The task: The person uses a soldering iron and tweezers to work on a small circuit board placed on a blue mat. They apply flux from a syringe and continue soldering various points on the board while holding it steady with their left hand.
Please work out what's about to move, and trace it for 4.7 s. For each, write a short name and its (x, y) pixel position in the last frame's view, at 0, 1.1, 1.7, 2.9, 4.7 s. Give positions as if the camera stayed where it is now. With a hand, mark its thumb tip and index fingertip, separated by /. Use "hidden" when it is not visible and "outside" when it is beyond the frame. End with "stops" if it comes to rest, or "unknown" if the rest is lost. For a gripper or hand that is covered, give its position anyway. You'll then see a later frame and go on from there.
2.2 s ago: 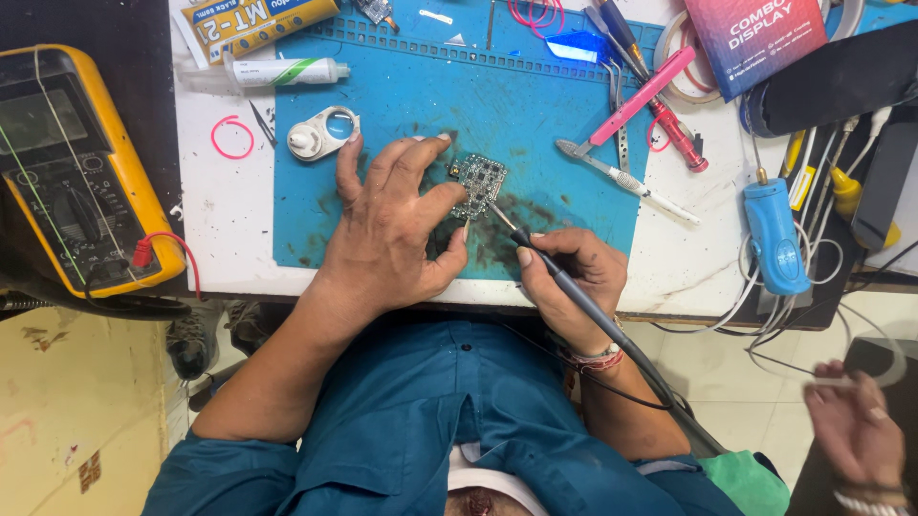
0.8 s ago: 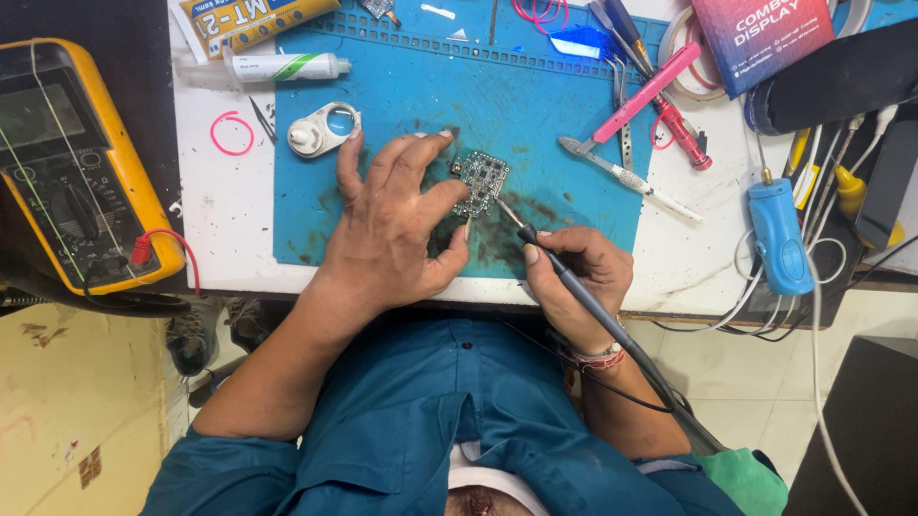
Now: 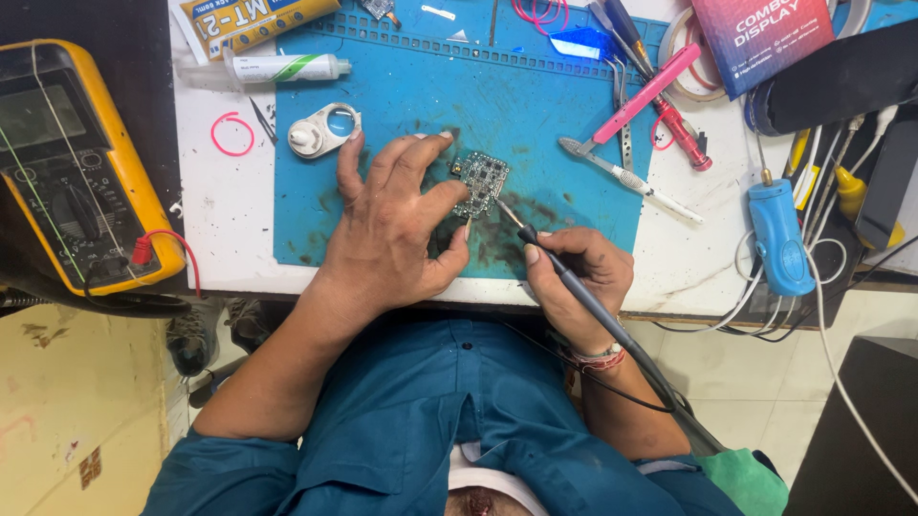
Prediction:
left hand: (466, 236)/(457, 196) (466, 235)/(457, 197) (465, 235)/(458, 197) (464, 233)/(450, 174) (470, 236)/(462, 198)

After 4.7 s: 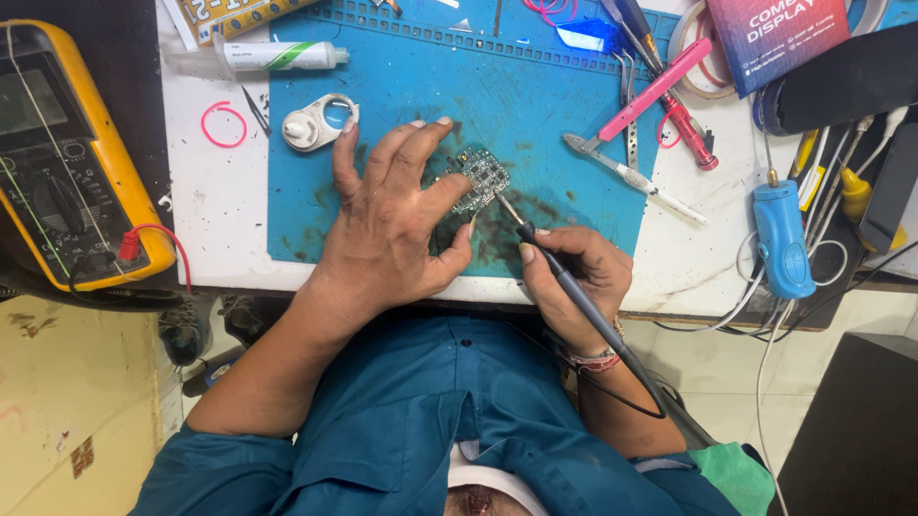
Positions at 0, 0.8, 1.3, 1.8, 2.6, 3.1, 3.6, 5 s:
dark grey soldering iron: (572, 287) (581, 288) (626, 312) (553, 270) stops
white and green flux syringe: (270, 56) (270, 56) (270, 56) (301, 63) (405, 232) (410, 226) (412, 228) (377, 178)
curved metal tweezers: (630, 112) (630, 112) (630, 112) (630, 112) (662, 144) (705, 195) (574, 226) (561, 249)
flat pink tool: (654, 90) (654, 90) (654, 90) (654, 90) (681, 89) (690, 98) stops
left hand: (469, 232)/(461, 192) (468, 233)/(460, 188) (308, 73)/(305, 20) (285, 74)/(278, 48) (427, 219)/(416, 193) (430, 221)/(420, 192) (435, 221)/(425, 192) (461, 227)/(456, 203)
right hand: (529, 246)/(540, 238) (540, 244)/(552, 230) (576, 239)/(587, 233) (591, 234)/(584, 203) (666, 126)/(680, 125) (682, 190)/(694, 172) (571, 234)/(575, 213) (551, 250)/(562, 233)

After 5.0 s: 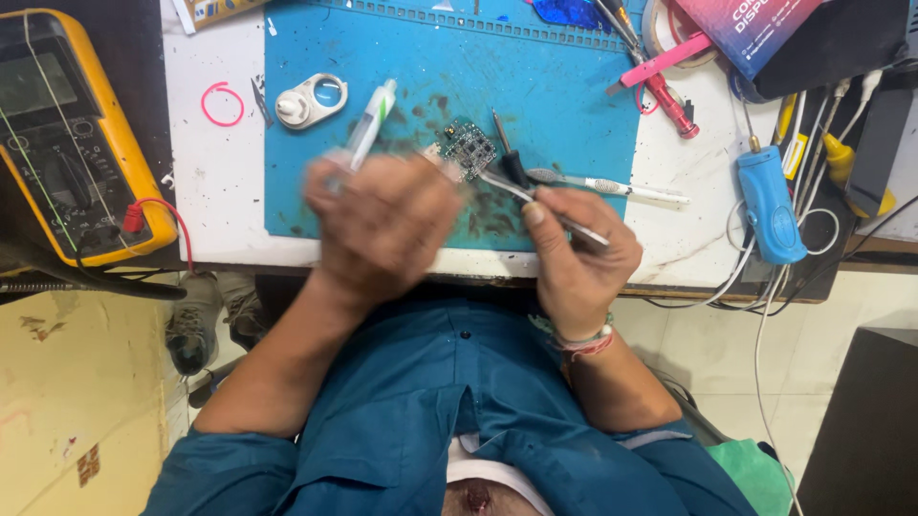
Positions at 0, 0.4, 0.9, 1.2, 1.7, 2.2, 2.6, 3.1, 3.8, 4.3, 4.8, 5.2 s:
dark grey soldering iron: (524, 183) (524, 183) (524, 183) (535, 216) (615, 197) (589, 241) (551, 241) (538, 227) stops
white and green flux syringe: (364, 136) (371, 149) (376, 143) (340, 150) (346, 114) stops
curved metal tweezers: (546, 211) (506, 238) (407, 191) (406, 201) (421, 166) (439, 168) stops
white toothbrush: (607, 186) (607, 186) (675, 171) (684, 154) stops
left hand: (448, 187)/(440, 160) (472, 216)/(481, 203) (438, 191)/(427, 176) (441, 185)/(426, 174) (457, 169)/(450, 155) (465, 169)/(456, 163) (462, 168)/(448, 164) stops
right hand: (535, 207)/(544, 190) (488, 258)/(506, 217) (654, 178)/(668, 154) (535, 230)/(551, 197) (613, 200)/(612, 176) (570, 227)/(583, 215) (533, 229)/(548, 218) (523, 232)/(541, 224) stops

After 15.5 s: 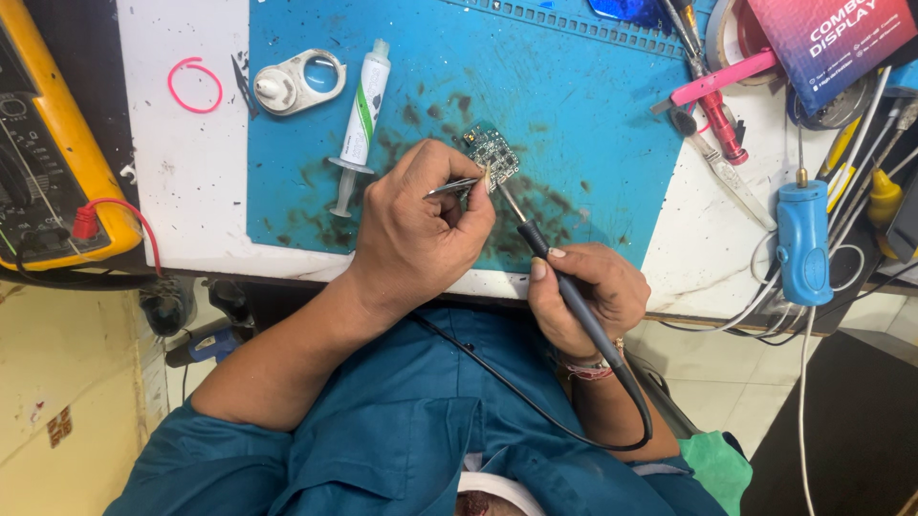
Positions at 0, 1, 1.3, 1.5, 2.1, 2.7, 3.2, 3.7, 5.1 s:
curved metal tweezers: (455, 185) (452, 185) (441, 183) (427, 209) stops
left hand: (487, 185)/(470, 180) (485, 185)/(468, 180) (475, 197)/(464, 180) (464, 208)/(452, 195) stops
right hand: (540, 258)/(555, 252) (546, 263)/(563, 256) (554, 259)/(574, 250) (541, 261)/(561, 254) stops

